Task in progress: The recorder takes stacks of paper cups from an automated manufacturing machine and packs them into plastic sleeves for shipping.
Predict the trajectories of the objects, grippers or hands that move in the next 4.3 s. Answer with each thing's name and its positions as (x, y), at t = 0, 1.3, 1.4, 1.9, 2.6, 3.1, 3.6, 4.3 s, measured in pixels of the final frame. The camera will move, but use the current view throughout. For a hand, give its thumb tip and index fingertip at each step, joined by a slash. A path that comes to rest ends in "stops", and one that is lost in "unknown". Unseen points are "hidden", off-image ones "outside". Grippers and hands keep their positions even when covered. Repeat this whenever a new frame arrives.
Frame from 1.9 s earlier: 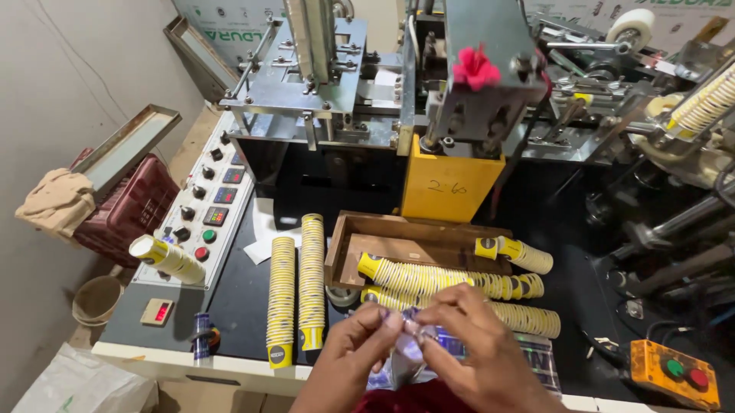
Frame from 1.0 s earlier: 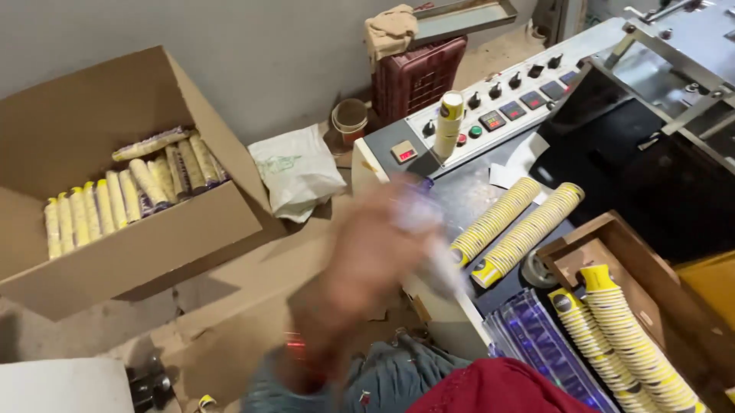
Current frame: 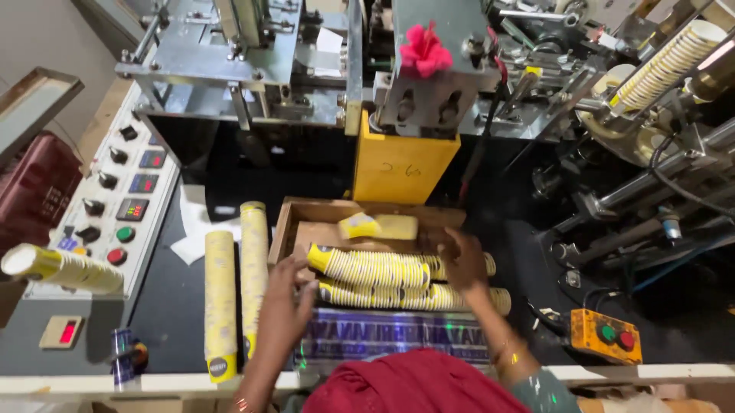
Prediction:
long stack of yellow paper cups: (370, 267) (370, 267) (370, 267) (370, 208) (358, 211) (357, 223) stops
uneven stack of yellow paper cups: (434, 267) (406, 259) (400, 254) (410, 257) (400, 265) stops
clear purple-printed plastic sleeve: hidden hidden hidden hidden hidden (397, 328) (400, 334) (448, 305)
left hand: (308, 284)/(296, 264) (377, 275)/(382, 261) (381, 274)/(386, 261) (402, 246)/(408, 235) (404, 245)/(423, 225) (350, 351)/(354, 335) (367, 347)/(359, 334) (311, 310)/(314, 295)
right hand: (446, 248)/(451, 232) (482, 262)/(487, 245) (493, 257)/(497, 243) (436, 224)/(440, 210) (453, 238)/(457, 220) (450, 349)/(460, 339) (449, 347)/(459, 344) (546, 308)/(545, 297)

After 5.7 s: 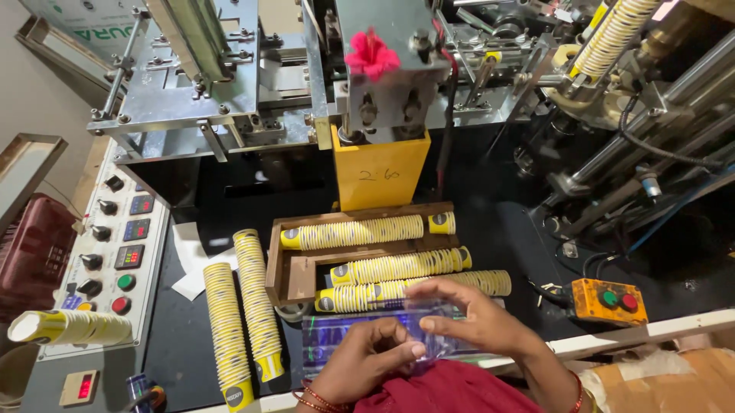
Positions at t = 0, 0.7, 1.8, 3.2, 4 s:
long stack of yellow paper cups: (351, 232) (351, 232) (351, 232) (351, 232) (385, 273)
clear purple-printed plastic sleeve: (416, 329) (408, 320) (413, 318) (377, 297) (349, 300)
left hand: (417, 344)/(407, 353) (424, 336)/(394, 345) (419, 328)/(387, 343) (363, 275)/(364, 268) (326, 254)/(327, 250)
right hand: (424, 320)/(412, 291) (421, 317)/(422, 305) (428, 311)/(431, 313) (378, 316)/(388, 315) (426, 274)/(424, 268)

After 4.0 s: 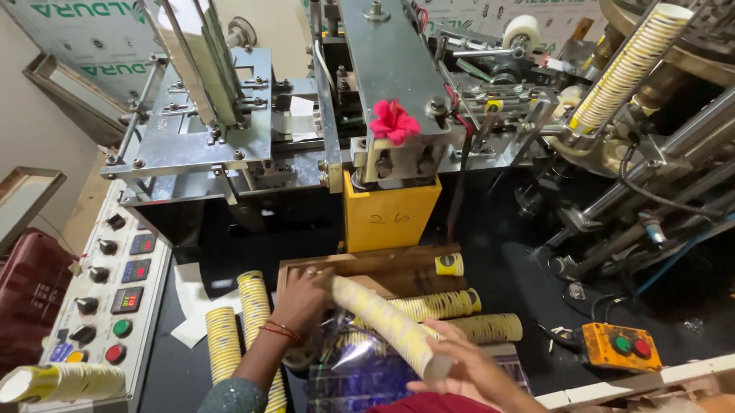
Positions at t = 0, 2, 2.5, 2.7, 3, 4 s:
long stack of yellow paper cups: (388, 322) hidden (440, 347) (445, 370) (428, 340) (426, 389)
clear purple-printed plastic sleeve: (350, 350) outside (444, 345) (452, 353) (425, 338) (422, 375)
left hand: (327, 302)/(328, 298) outside (409, 362)/(410, 360) (415, 377)/(427, 386) (403, 345)/(421, 327) (411, 370)/(408, 351)
right hand: (432, 325)/(428, 317) outside/(468, 394) (492, 326)/(469, 315) (499, 317)/(483, 301) (473, 396)/(456, 372) (429, 368)/(432, 331)

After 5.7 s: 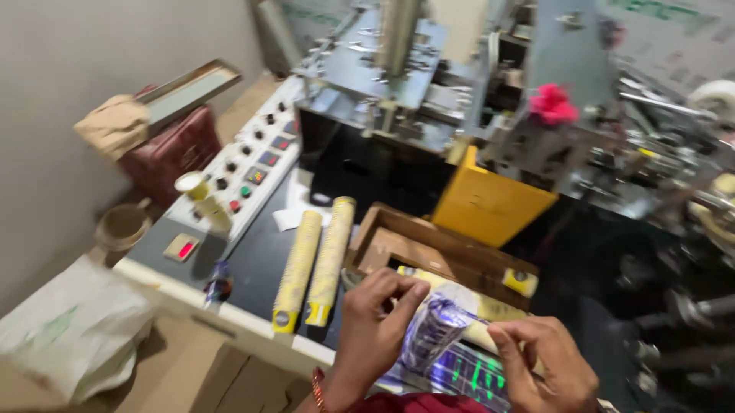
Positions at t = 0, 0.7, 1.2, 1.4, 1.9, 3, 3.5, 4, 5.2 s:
long stack of yellow paper cups: (436, 327) outside hidden hidden hidden hidden hidden hidden hidden
long stack of yellow paper cups: (480, 334) (480, 334) (480, 334) (465, 325) (487, 291) (448, 242) (447, 239) (441, 249) (441, 249)
few nested yellow paper cups: (520, 281) (520, 281) (412, 243) (394, 232) (394, 232) hidden hidden hidden hidden
short stack of yellow paper cups: hidden hidden hidden hidden hidden hidden (521, 268) (527, 284) (527, 284)
clear purple-printed plastic sleeve: (436, 327) outside hidden hidden hidden hidden hidden hidden hidden
clear purple-printed plastic sleeve: hidden hidden (448, 366) (448, 366) (448, 366) (448, 366) (448, 366) (448, 366) (509, 360)
left hand: (431, 295)/(428, 295) outside (367, 312)/(365, 283) (397, 311)/(411, 287) (418, 273)/(436, 251) (472, 269)/(485, 258) (501, 275)/(506, 258) (379, 362)/(392, 353) (368, 317)/(382, 303)
right hand: (492, 329)/(500, 326) (535, 271)/(538, 259) (494, 294)/(514, 276) (539, 341)/(566, 329) (578, 341)/(592, 323) (510, 285)/(515, 259) (514, 288)/(529, 265) (492, 407)/(504, 396) (638, 388)/(637, 380)

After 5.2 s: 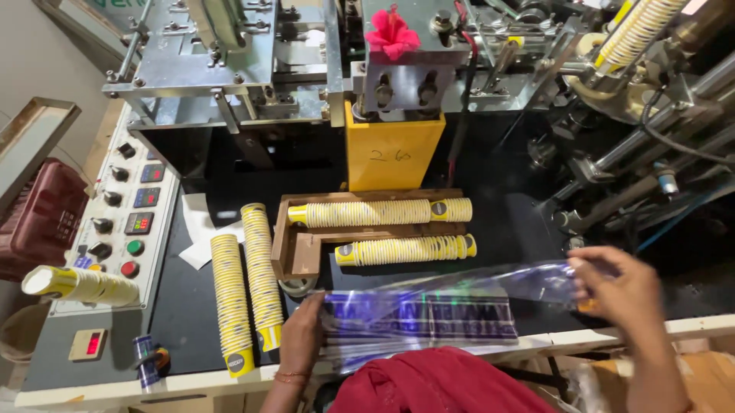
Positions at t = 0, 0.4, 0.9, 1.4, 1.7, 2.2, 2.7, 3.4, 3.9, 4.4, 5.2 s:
long stack of yellow paper cups: (359, 213) (359, 213) (359, 213) (359, 213) (359, 213) (359, 213) (359, 213) (359, 213) (365, 218) (395, 246) (423, 282)
clear purple-printed plastic sleeve: (459, 289) (447, 285) (432, 309) (428, 319) (430, 319) (421, 307) (422, 303) (395, 296) (354, 276) (359, 294) (388, 186)
left hand: (318, 314)/(326, 294) (444, 321)/(433, 277) (422, 323)/(422, 312) (424, 320)/(407, 334) (426, 320)/(399, 333) (431, 315)/(403, 323) (413, 291)/(409, 276) (393, 276)/(391, 275) (322, 232)/(319, 235) (332, 237)/(333, 231) (379, 151)/(375, 138)
right hand: (567, 267)/(565, 258) (497, 275)/(476, 265) (459, 300)/(451, 290) (436, 299)/(432, 282) (434, 298)/(435, 282) (431, 300)/(441, 290) (435, 290)/(440, 292) (405, 292)/(412, 295) (424, 234)/(431, 227) (435, 272)/(443, 247) (409, 236)/(395, 188)

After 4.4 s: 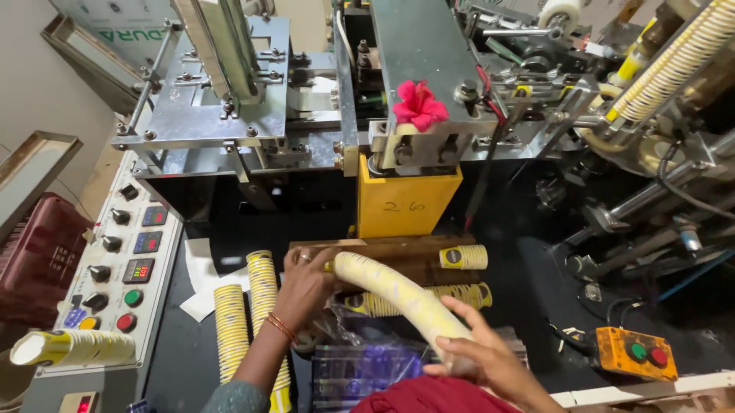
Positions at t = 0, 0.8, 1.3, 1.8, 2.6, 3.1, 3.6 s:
long stack of yellow paper cups: (400, 298) (446, 386) (415, 335) outside (538, 386) (656, 305) outside
clear purple-printed plastic sleeve: (362, 344) (400, 263) (402, 310) (386, 391) (518, 351) (614, 280) (491, 389)
left hand: (332, 285)/(333, 278) (387, 228)/(382, 213) unknown
right hand: (443, 327)/(449, 297) (420, 314)/(402, 254) (490, 376)/(471, 352) outside/(469, 374) (607, 352)/(584, 314) (474, 349)/(479, 340) (518, 319)/(509, 316)

